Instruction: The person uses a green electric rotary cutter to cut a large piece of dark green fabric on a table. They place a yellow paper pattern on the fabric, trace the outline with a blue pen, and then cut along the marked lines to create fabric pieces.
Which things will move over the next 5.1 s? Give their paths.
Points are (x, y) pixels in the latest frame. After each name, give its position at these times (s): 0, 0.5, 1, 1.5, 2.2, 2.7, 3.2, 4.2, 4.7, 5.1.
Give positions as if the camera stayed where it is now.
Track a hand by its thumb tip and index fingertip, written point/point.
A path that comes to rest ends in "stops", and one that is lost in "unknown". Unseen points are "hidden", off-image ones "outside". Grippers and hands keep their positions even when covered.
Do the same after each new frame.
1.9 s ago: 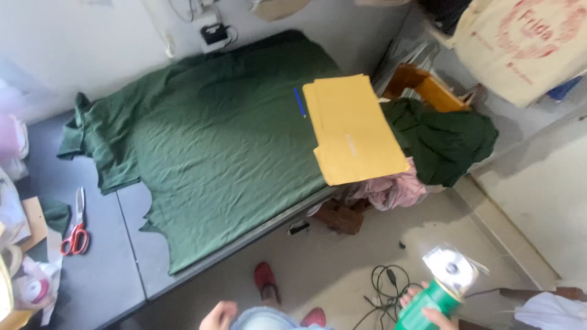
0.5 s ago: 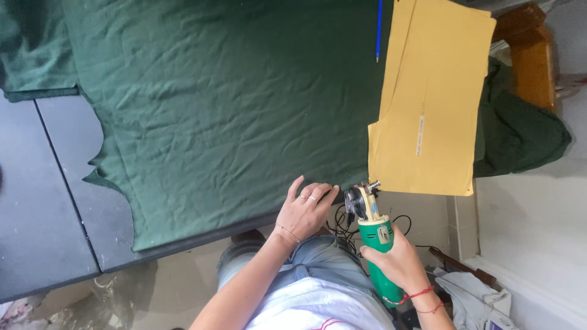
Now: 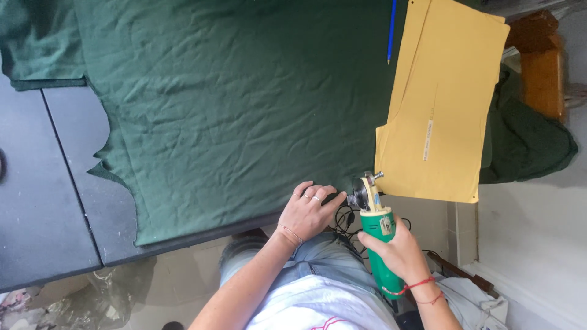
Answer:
green electric rotary cutter: (378, 227) (371, 192) (362, 141) (392, 93) (351, 79) (298, 84) (243, 95) (185, 71) (99, 98) (326, 156)
left hand: (331, 201)/(344, 195) (330, 202)/(340, 194) (299, 188)/(309, 190) (195, 203)/(198, 189) (189, 206)/(192, 190) (182, 207)/(185, 192) (181, 208)/(183, 193) (99, 225)/(99, 210) (101, 228)/(98, 212) (122, 236)/(116, 226)
right hand: (362, 235)/(375, 230) (348, 199)/(369, 189) (335, 148)/(360, 138) (393, 116)/(387, 95) (369, 99)/(355, 80) (311, 107)/(303, 82) (247, 120)/(255, 97) (200, 92)/(186, 63) (121, 122)/(108, 87) (331, 184)/(317, 146)

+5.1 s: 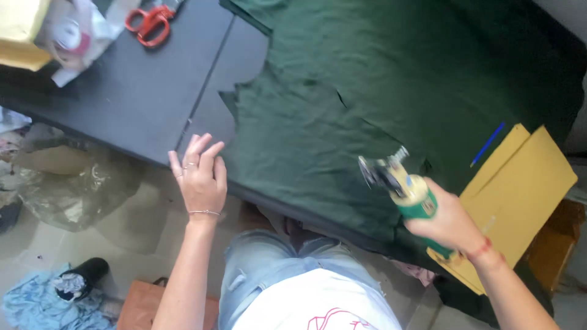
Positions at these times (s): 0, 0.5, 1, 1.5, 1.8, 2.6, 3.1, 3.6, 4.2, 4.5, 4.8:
green electric rotary cutter: (413, 202) (444, 277) (442, 252) (440, 250) (441, 258) (433, 263) (289, 254) (214, 231) (226, 198) (236, 164) (247, 130)
left hand: (215, 157)/(220, 146) (358, 244)/(371, 239) (376, 256)/(392, 251) (374, 256)/(391, 251) (373, 258)/(388, 252) (267, 182)/(243, 158) (216, 175)/(216, 175) (213, 164)/(203, 166) (209, 168)/(203, 168) (201, 164)/(198, 168) (201, 163)/(200, 168)
right hand: (405, 225)/(407, 190) (447, 302)/(437, 267) (448, 275)/(438, 246) (445, 273)/(435, 243) (446, 281)/(435, 254) (422, 280)/(430, 255) (267, 268)/(289, 247) (188, 221)/(217, 230) (192, 179)/(233, 191) (202, 142)/(238, 161) (214, 104)/(248, 126)

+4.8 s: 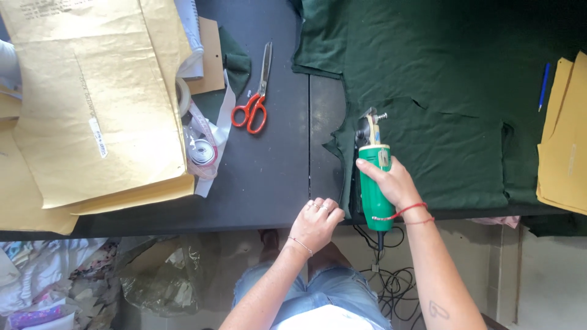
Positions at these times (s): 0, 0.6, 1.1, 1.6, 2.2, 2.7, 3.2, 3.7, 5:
green electric rotary cutter: (375, 170) (373, 156) (371, 223) (313, 183) (299, 172) stops
yellow paper pattern with printed text: (557, 96) (557, 96) (557, 96) (557, 96) (557, 96) (557, 96) (557, 96) (553, 127) (414, 159)
yellow paper pattern: (567, 142) (567, 142) (567, 142) (567, 142) (567, 142) (556, 141) (585, 142) (577, 137) (574, 133)
jagged green fabric scrap: (343, 160) (318, 211) (153, 278) hidden hidden hidden hidden hidden hidden
left hand: (337, 212)/(336, 216) (269, 256)/(280, 252) (198, 295)/(182, 290) (261, 266)/(271, 259) (346, 243)/(361, 250) (485, 224)/(505, 227) (537, 203)/(543, 198) (553, 162)/(548, 164) (372, 195)/(358, 177)
right hand: (351, 162)/(369, 165) (360, 158)/(366, 157) (364, 234)/(359, 228) (308, 206)/(330, 176) (410, 174)/(415, 158) (586, 206)/outside outside outside (498, 166)/(510, 145)

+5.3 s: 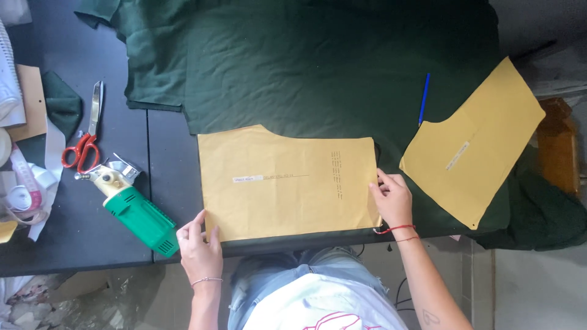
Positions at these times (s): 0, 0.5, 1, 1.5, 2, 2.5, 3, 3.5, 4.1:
yellow paper pattern with printed text: (288, 186) (287, 186) (287, 186) (286, 187) (271, 182) (262, 189) (261, 186) (271, 177) (280, 178)
blue pen: (424, 99) (424, 99) (424, 99) (437, 73) (225, 237) (246, 239) (296, 225) (324, 226) (396, 221)
left hand: (214, 230)/(205, 214) (211, 230)/(201, 212) (207, 229)/(207, 211) (206, 242)/(211, 241) (195, 261)/(197, 245) (190, 269)/(194, 250) (216, 252)/(220, 239) (290, 230)/(262, 199) (295, 233)/(264, 200)
right hand: (373, 185)/(376, 171) (372, 186)/(374, 174) (394, 162)/(390, 159) (425, 95)/(434, 97) (207, 249)/(203, 246) (229, 249)/(230, 246) (280, 237)/(277, 234) (305, 239)/(302, 237) (375, 232)/(374, 231)

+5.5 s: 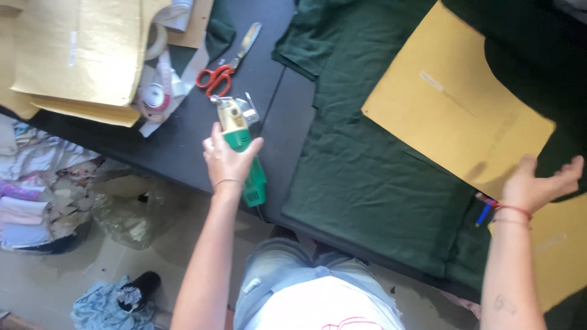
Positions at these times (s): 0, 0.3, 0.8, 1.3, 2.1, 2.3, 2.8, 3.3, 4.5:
green electric rotary cutter: (240, 149) (259, 165) (476, 243) (519, 325) (494, 286) (485, 281) (459, 270) (428, 257) (343, 221)
left hand: (260, 142)/(215, 124) (272, 156)/(250, 140) (446, 238)/(438, 197) (425, 294)/(437, 295) (408, 281)/(421, 272) (406, 280)/(418, 272) (377, 266)/(383, 254) (359, 262)/(367, 251) (279, 238)/(277, 224)
right hand: (534, 161)/(578, 158) (331, 170)/(323, 166) (500, 267)/(448, 241) outside/(507, 312) (501, 318)/(490, 280) (490, 314)/(482, 275) (466, 300)/(458, 263) (434, 287)/(427, 250) (342, 252)/(343, 216)

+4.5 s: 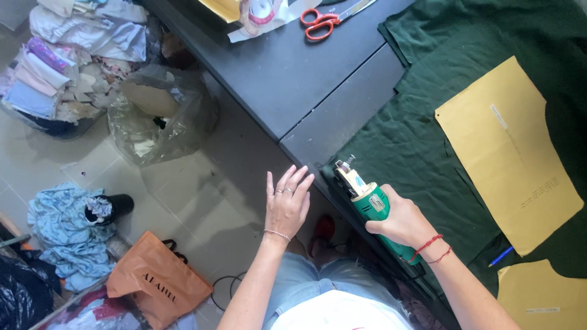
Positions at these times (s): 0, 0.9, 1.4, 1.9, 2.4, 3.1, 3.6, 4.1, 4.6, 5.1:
green electric rotary cutter: (371, 204) (427, 223) (430, 236) (467, 293) (481, 310) (465, 273) (456, 273) (461, 270) (443, 281) (461, 267)
yellow paper pattern with printed text: (511, 154) (511, 154) (511, 154) (511, 154) (511, 154) (511, 154) (500, 169) (522, 180) (582, 249) outside
dark green fabric panel: (413, 179) (413, 179) (413, 179) (415, 199) (371, 172) (321, 92) stops
thin green fabric strip: hidden (341, 233) (145, 111) hidden hidden hidden hidden hidden hidden hidden
left hand: (307, 191)/(314, 175) (287, 213)/(298, 213) (168, 149)/(156, 131) (369, 160)/(360, 135) (349, 120)/(321, 110) (373, 138)/(372, 125) (483, 114)/(462, 107) (492, 146)/(480, 129) (541, 269)/(538, 275) (517, 313)/(507, 314)
right hand: (364, 228)/(374, 198) (405, 236)/(423, 212) (406, 246)/(423, 231) (442, 295)/(464, 295) (464, 310)/(485, 307) (442, 270)/(476, 286) (434, 268)/(472, 286) (441, 268)/(477, 280) (434, 275)/(457, 281) (445, 269)/(471, 279)

